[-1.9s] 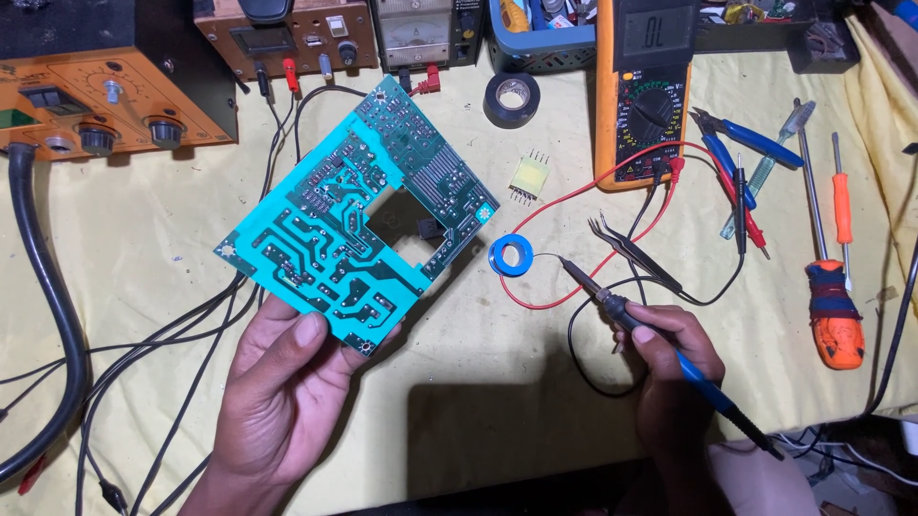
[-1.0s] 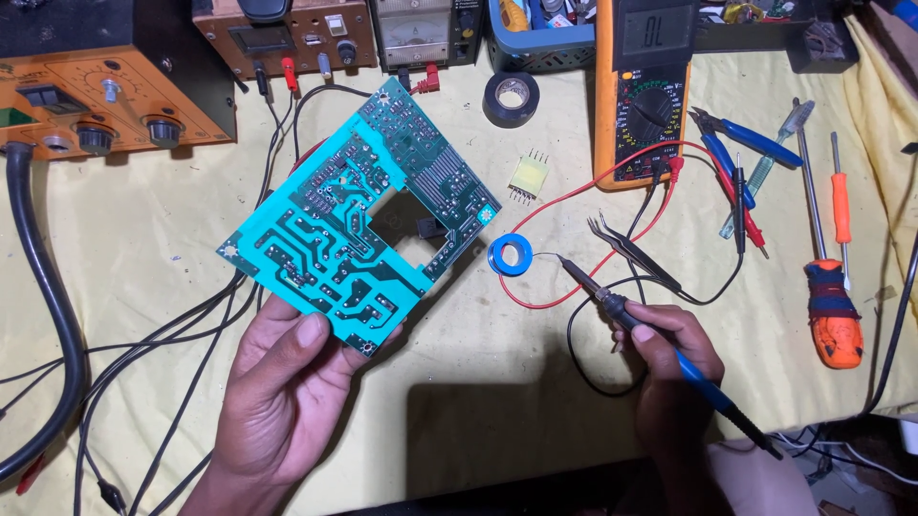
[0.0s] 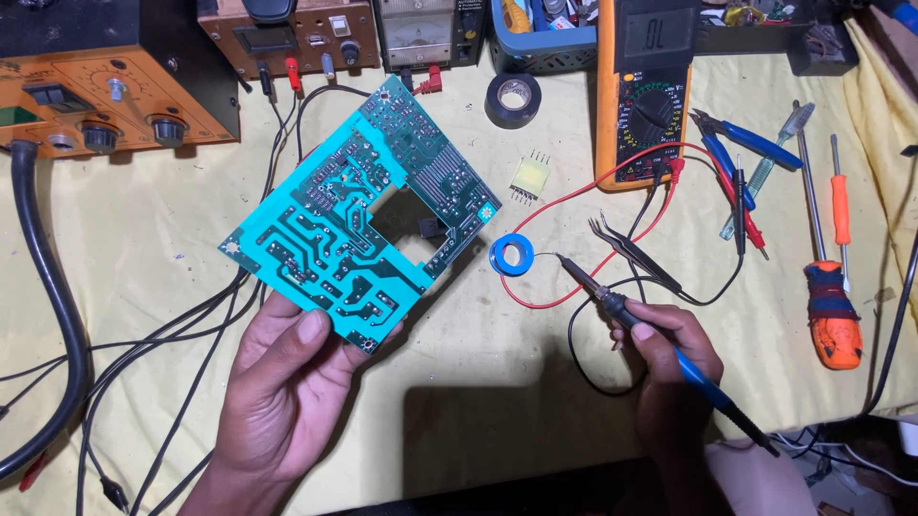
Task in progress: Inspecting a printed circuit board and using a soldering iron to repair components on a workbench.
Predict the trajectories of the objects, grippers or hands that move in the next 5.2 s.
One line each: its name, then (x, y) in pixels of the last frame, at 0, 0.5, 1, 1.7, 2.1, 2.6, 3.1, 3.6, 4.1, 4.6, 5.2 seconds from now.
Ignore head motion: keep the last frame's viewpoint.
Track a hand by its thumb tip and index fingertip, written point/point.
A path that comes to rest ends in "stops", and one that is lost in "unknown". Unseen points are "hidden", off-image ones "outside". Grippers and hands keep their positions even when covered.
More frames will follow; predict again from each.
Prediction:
green printed circuit board: (359, 215) (358, 215) (355, 216) (384, 230) (381, 228) (401, 238) (470, 268) (485, 279) stops
blue-handled soldering iron: (657, 343) (664, 319) (571, 291) (670, 334) (668, 333) (680, 331) (677, 397) (634, 405) (625, 400) (620, 405) (631, 404)
blue spool of solder wire: (512, 255) (512, 255) (486, 274) (480, 280) stops
left hand: (320, 320)/(337, 254) (321, 320)/(337, 258) (316, 322)/(330, 259) (344, 329)/(360, 266) (340, 326)/(354, 262) (359, 327)/(377, 269) (421, 343)/(448, 290) (432, 353)/(460, 292) (432, 357)/(465, 297) stops
right hand: (640, 332)/(630, 308) (668, 334)/(647, 287) (549, 295)/(543, 269) (652, 321)/(641, 305) (653, 319)/(640, 305) (682, 330)/(667, 309) (692, 411)/(666, 371) (646, 404)/(623, 372) (633, 399)/(611, 369) (631, 406)/(605, 374) (640, 406)/(616, 376)

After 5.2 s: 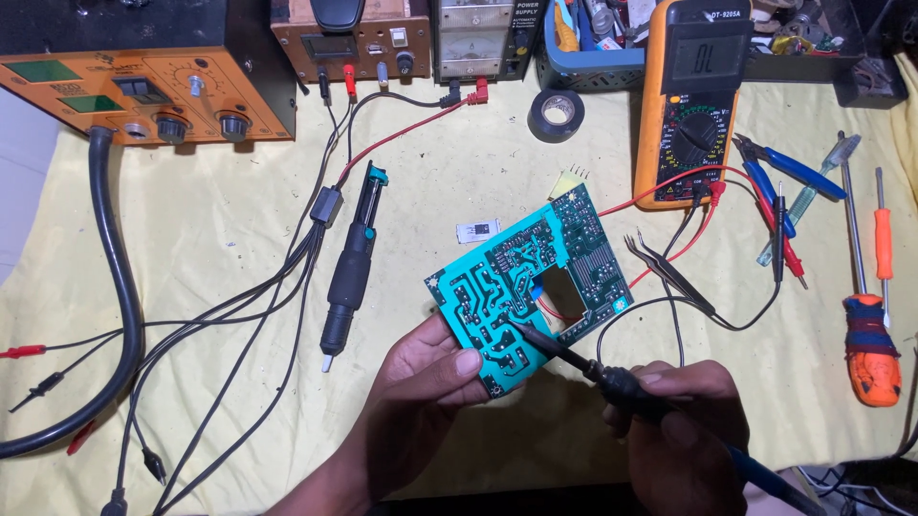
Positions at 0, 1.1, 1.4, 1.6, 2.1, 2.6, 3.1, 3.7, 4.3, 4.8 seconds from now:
green printed circuit board: (528, 291) (529, 292) (529, 292) (529, 291) (573, 337) (580, 344) (578, 345) (576, 341) (569, 328) (566, 329)
blue-handled soldering iron: (668, 419) (661, 416) (658, 416) (695, 409) (724, 335) (726, 339) (721, 337) (726, 333) (750, 368) (657, 415)
left hand: (476, 356)/(505, 306) (477, 358)/(506, 308) (477, 359)/(507, 306) (478, 360)/(507, 306) (508, 391)/(543, 336) (514, 399)/(548, 343) (515, 396)/(548, 343) (513, 392)/(542, 339) (502, 385)/(528, 326) (501, 389)/(525, 331)
right hand: (677, 422)/(653, 390) (671, 416)/(647, 386) (669, 419)/(645, 387) (715, 422)/(696, 383) (670, 361)/(726, 317) (667, 362)/(729, 325) (663, 361)/(724, 323) (663, 360)/(729, 322) (796, 423)/(775, 372) (676, 435)/(686, 405)

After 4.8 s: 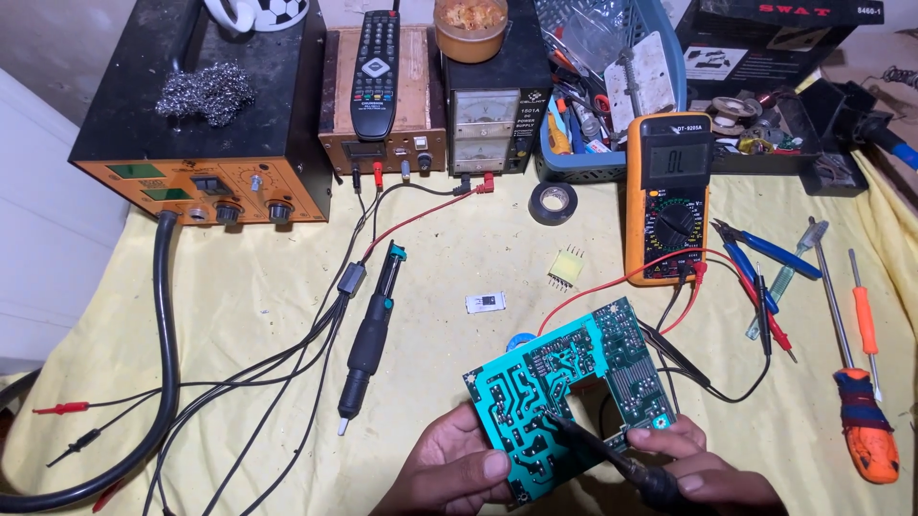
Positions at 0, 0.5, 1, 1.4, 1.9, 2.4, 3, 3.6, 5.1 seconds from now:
green printed circuit board: (568, 398) (569, 398) (567, 395) (566, 395) (566, 393) (581, 413) (578, 411) (468, 316) (529, 379)
blue-handled soldering iron: (661, 490) (660, 492) (651, 491) (647, 491) (675, 481) (738, 426) (733, 419) (784, 409) (705, 388)
blue spool of solder wire: (522, 344) (522, 344) (522, 344) (522, 344) (522, 344) (522, 344) (522, 344) (522, 344) (655, 377)
left hand: (505, 455)/(529, 400) (502, 451)/(529, 397) (504, 455)/(527, 402) (504, 453)/(528, 401) (502, 452)/(524, 395) (513, 463)/(539, 407) (511, 458)/(535, 395) (416, 353)/(426, 315) (478, 399)/(472, 349)
right hand: (681, 511)/(689, 480) (703, 514)/(689, 489) (687, 511)/(678, 492) (689, 512)/(673, 491) (715, 511)/(701, 482) (686, 451)/(747, 436) (675, 445)/(731, 419) (766, 411)/(781, 378) (606, 414)/(662, 392)

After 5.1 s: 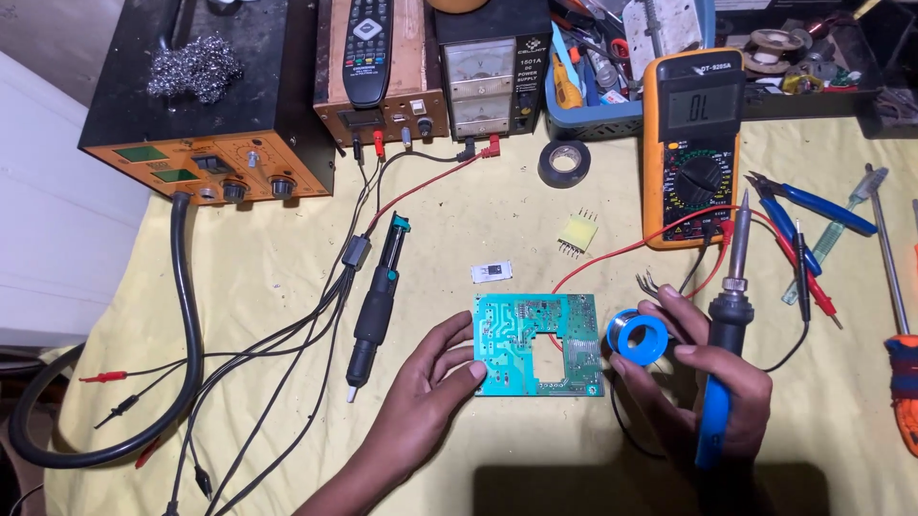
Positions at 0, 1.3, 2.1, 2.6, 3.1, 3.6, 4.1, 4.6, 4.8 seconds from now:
blue-handled soldering iron: (723, 351) (609, 395) (570, 417) (581, 418) (618, 394) (636, 402) (632, 424) stops
blue spool of solder wire: (638, 337) (508, 424) (476, 448) (459, 427) (417, 381) (435, 364) stops
left hand: (481, 366)/(479, 316) (513, 452)/(499, 395) (515, 451)/(512, 440) (499, 425)/(492, 421) (466, 381)/(459, 381) (472, 360)/(468, 369) stops
right hand: (615, 379)/(674, 356) (591, 466)/(586, 434) (544, 479)/(546, 442) (561, 476)/(554, 438) (608, 445)/(594, 379) (609, 405)/(613, 362) (604, 420)/(597, 393) stops

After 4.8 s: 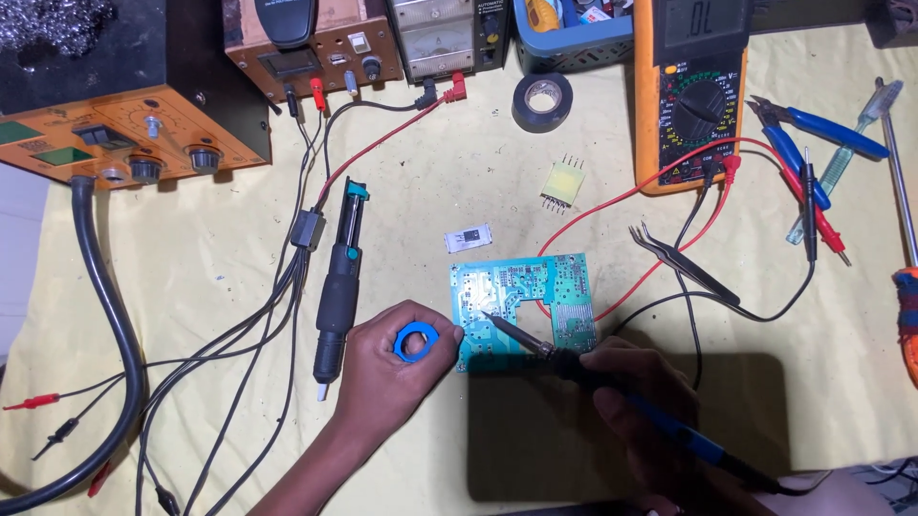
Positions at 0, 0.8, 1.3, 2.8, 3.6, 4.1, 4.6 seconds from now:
left hand: (457, 334)/(451, 346) (460, 353)/(454, 345) (460, 348)/(454, 342) (457, 343)/(445, 350) stops
right hand: (605, 397)/(589, 365) (581, 399)/(586, 379) stops

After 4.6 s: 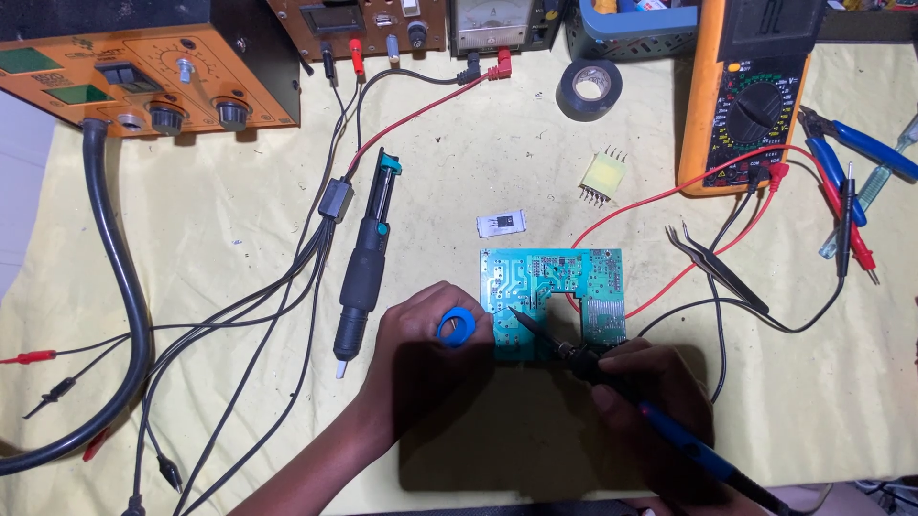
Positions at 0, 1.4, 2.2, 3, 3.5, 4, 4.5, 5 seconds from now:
blue-handled soldering iron: (635, 401) (643, 388) (627, 414) (668, 382) (654, 389) (640, 385) stops
blue spool of solder wire: (456, 327) (438, 305) (502, 403) (439, 322) (441, 310) (446, 308) stops
left hand: (484, 323)/(471, 335) (474, 309)/(463, 295) (557, 412)/(543, 398) (484, 315)/(479, 326) (485, 312)/(478, 323) (487, 314)/(485, 321) stops
right hand: (602, 393)/(610, 371) (613, 392)/(622, 351) (566, 411)/(581, 389) (653, 370)/(629, 317) (619, 374)/(623, 346) (611, 375)/(611, 348) stops

